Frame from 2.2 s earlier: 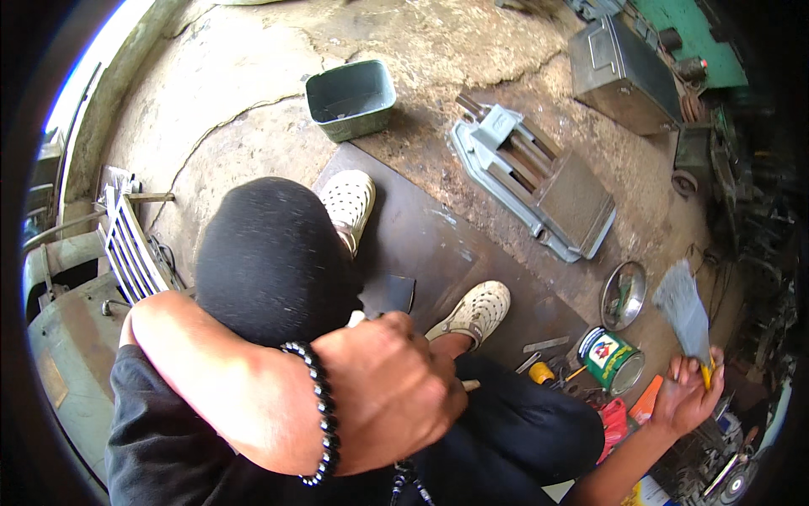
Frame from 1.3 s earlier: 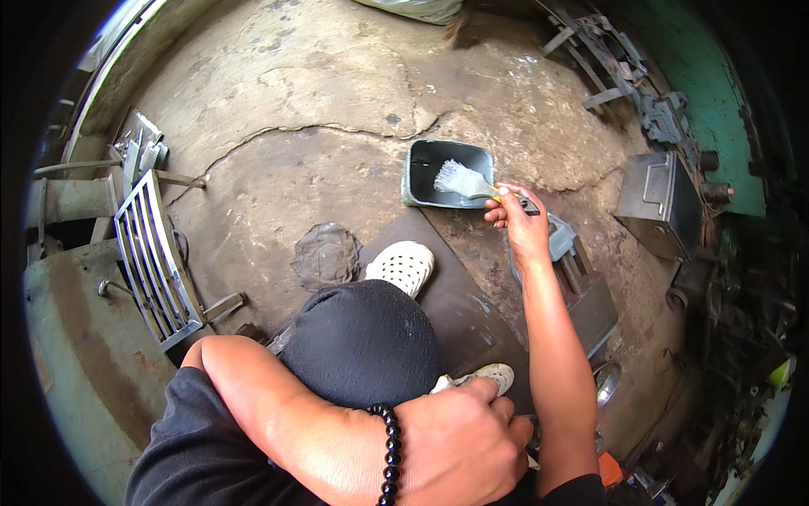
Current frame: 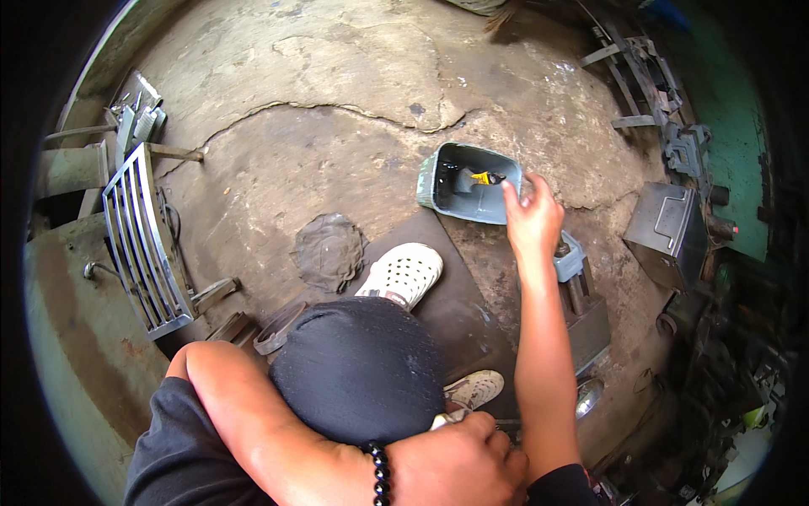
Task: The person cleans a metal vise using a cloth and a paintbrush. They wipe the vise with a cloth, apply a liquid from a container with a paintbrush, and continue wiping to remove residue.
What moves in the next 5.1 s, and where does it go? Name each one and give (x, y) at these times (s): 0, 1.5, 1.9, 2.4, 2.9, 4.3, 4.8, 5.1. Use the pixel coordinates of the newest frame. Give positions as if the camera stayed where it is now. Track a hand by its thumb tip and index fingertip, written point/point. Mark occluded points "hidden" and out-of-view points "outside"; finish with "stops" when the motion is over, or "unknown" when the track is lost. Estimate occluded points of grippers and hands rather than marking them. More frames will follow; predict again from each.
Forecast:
paintbrush with yellow and black handle: (477, 178) (568, 125) (589, 133) (589, 133) (589, 133) hidden hidden hidden
gray-green plastic container: (470, 183) (564, 119) (578, 130) stops
stained white cloth: (446, 420) (551, 411) (580, 358) (610, 348) (603, 389) (503, 228) (488, 237) (476, 236)
left hand: (487, 496)/(479, 479) (516, 429)/(531, 415) (539, 370)/(556, 351) (644, 338)/(623, 334) (661, 347)/(644, 340) (520, 221)/(512, 229) (504, 244)/(511, 245) (505, 239)/(508, 233)
right hand: (508, 190)/(528, 181) (562, 142)/(592, 86) (574, 137)/(627, 112) (597, 355)/(610, 316) (648, 400)/(651, 378) (515, 225)/(507, 226) (491, 224)/(485, 215) (481, 231)/(469, 219)

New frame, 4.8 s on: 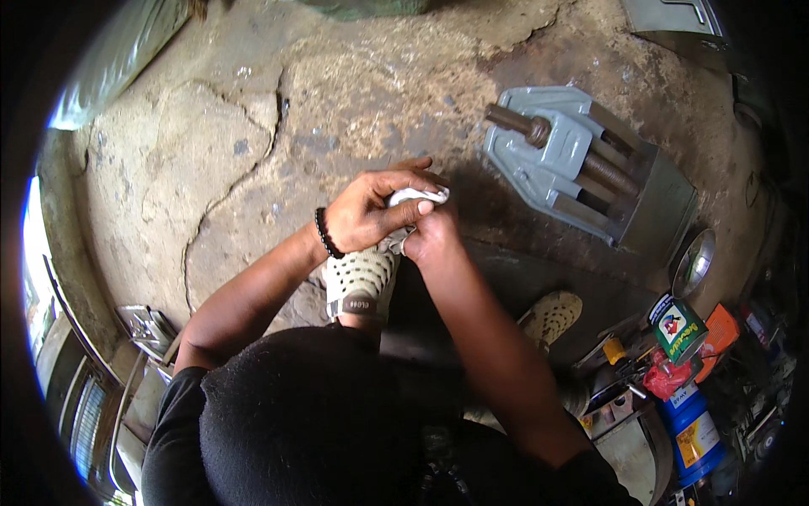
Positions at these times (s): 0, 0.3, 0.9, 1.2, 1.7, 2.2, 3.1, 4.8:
stained white cloth: (412, 205) (400, 212) (470, 135) (441, 136) (411, 169) (400, 168) (407, 174) (389, 114)
left hand: (427, 212)/(442, 198) (424, 201)/(429, 182) (455, 139)/(472, 123) (448, 142)/(450, 123) (447, 120)/(446, 120) (361, 158)/(389, 159) (437, 132)/(446, 138) (475, 136)/(503, 128)
right hand: (415, 172)/(401, 167) (413, 188)/(389, 186) (454, 275)/(439, 278) (464, 241)/(448, 242) (484, 254)/(467, 247) (431, 180)/(442, 153) (400, 162)/(404, 157) (430, 212)/(420, 210)

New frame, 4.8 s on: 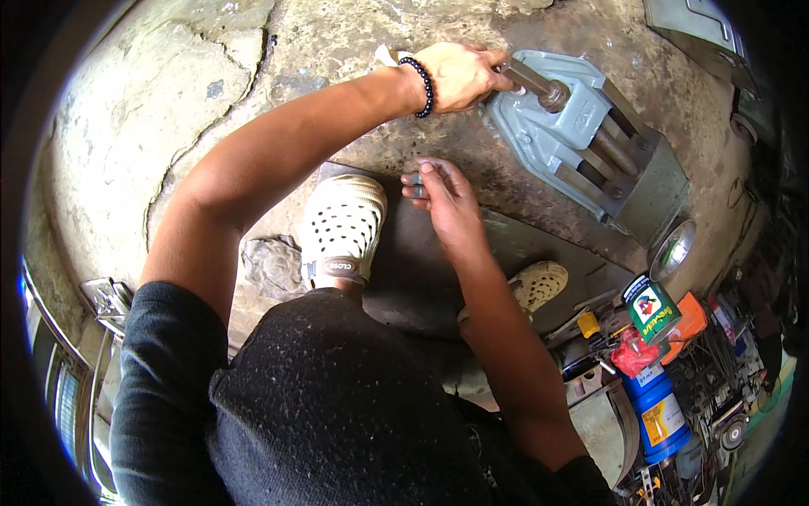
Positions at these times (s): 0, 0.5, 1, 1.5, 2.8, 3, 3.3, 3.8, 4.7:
stained white cloth: (387, 56) (489, 88) (462, 113) (423, 144) (382, 48) (398, 42) (406, 36) (409, 42) (405, 43)
left hand: (480, 89)/(510, 85) (467, 89)/(487, 85) (435, 118)/(444, 106) (469, 95)/(469, 105) (475, 84)/(501, 82) (480, 79)/(507, 81) (484, 79)/(513, 83) (480, 87)/(515, 86) (480, 81)/(506, 84)
right hand: (424, 162)/(412, 160) (471, 143)/(462, 139) (483, 114)/(480, 114) (452, 122)/(455, 94) (454, 238)/(461, 210) (443, 233)/(447, 207) (438, 233)/(442, 208) stops

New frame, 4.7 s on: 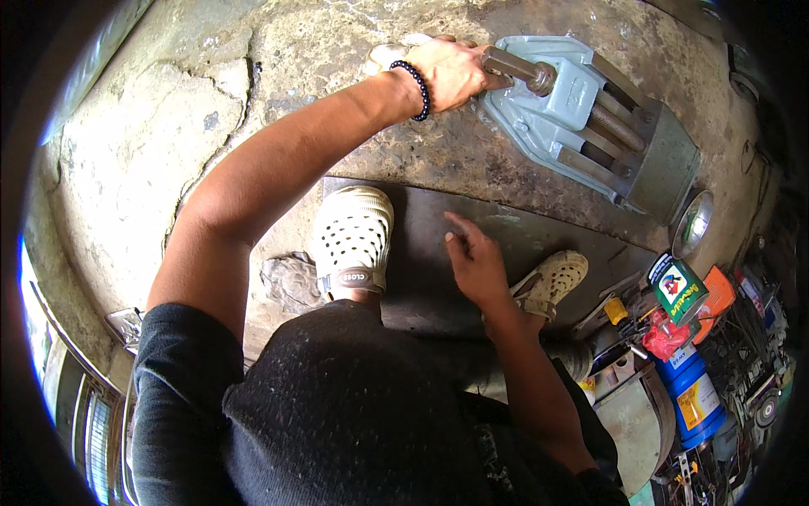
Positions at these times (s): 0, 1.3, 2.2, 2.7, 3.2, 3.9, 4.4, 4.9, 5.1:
stained white cloth: (388, 53) (398, 164) (431, 284) (254, 376) (356, 306) (411, 161) (445, 112) (453, 82) (462, 76)
left hand: (469, 79)/(496, 78) (390, 126)/(417, 106) (396, 304)/(409, 220) (183, 424)/(140, 338) (319, 332)/(324, 180) (427, 155)/(416, 142) (420, 124)/(442, 108) (426, 84)/(453, 76) (444, 79)/(469, 74)
right hand: (449, 237)/(450, 216) (417, 212)/(431, 177) (449, 322)/(471, 248) (359, 363)/(346, 310) (413, 281)/(380, 263) (455, 115)/(438, 112) (472, 105)/(471, 110) (463, 77)/(463, 83) (475, 76)/(477, 81)

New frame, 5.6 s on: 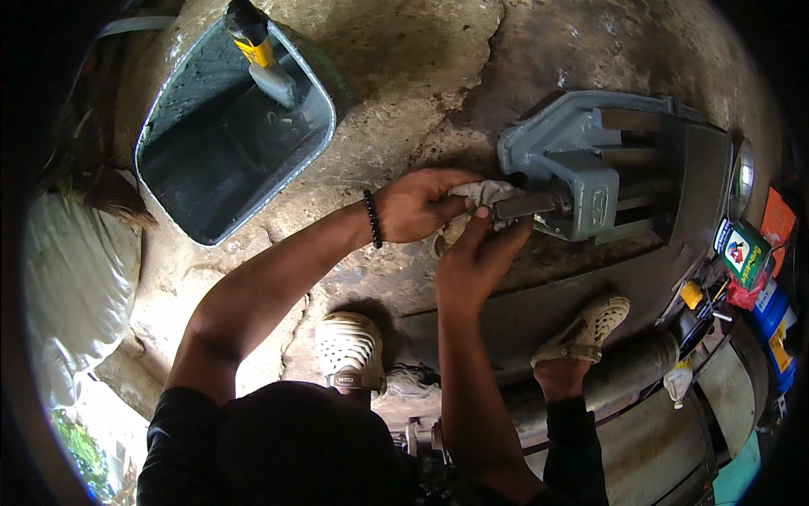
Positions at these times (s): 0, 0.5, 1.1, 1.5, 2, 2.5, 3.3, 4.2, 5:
stained white cloth: (478, 197) (488, 190) (496, 182) (493, 185) (495, 184) (493, 185) (502, 182) (493, 191) (483, 194)
left hand: (465, 206)/(482, 186) (477, 197)/(487, 180) (480, 191)/(485, 175) (480, 191)/(484, 176) (483, 189)/(487, 174) (481, 192)/(484, 175) (485, 188)/(494, 168) (468, 206)/(482, 185) (454, 212)/(468, 193)
right hand: (485, 209)/(521, 201) (484, 207)/(502, 195) (495, 192)/(517, 179) (489, 203)/(506, 197) (493, 199)/(504, 184) (492, 201)/(500, 195) (498, 197)/(509, 184) (493, 205)/(525, 175) (482, 209)/(509, 174)

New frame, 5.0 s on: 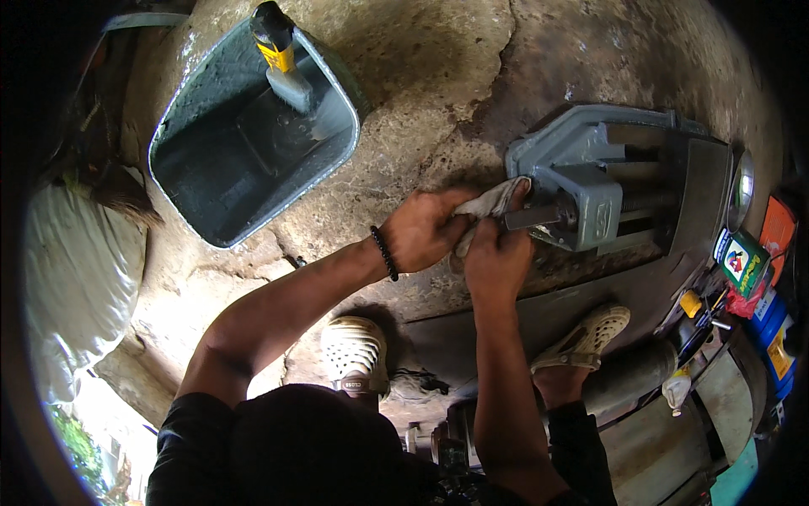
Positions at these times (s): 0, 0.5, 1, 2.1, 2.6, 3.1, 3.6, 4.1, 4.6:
stained white cloth: (490, 204) (446, 263) (497, 209) (450, 269) (446, 291) (448, 299) (479, 233) (499, 206) (498, 201)
left hand: (462, 221)/(475, 202) (432, 271)/(444, 243) (487, 216)/(489, 203) (446, 262)/(445, 250) (402, 256)/(407, 251) (447, 286)/(451, 266) (467, 236)/(461, 206) (480, 216)/(495, 199) (484, 204)/(493, 196)
right hand: (489, 219)/(516, 184) (458, 273)/(481, 230) (499, 234)/(522, 197) (457, 278)/(479, 236) (473, 296)/(467, 286) (473, 272)/(462, 260) (487, 235)/(497, 212) (496, 207)/(511, 191) (496, 199)/(505, 186)

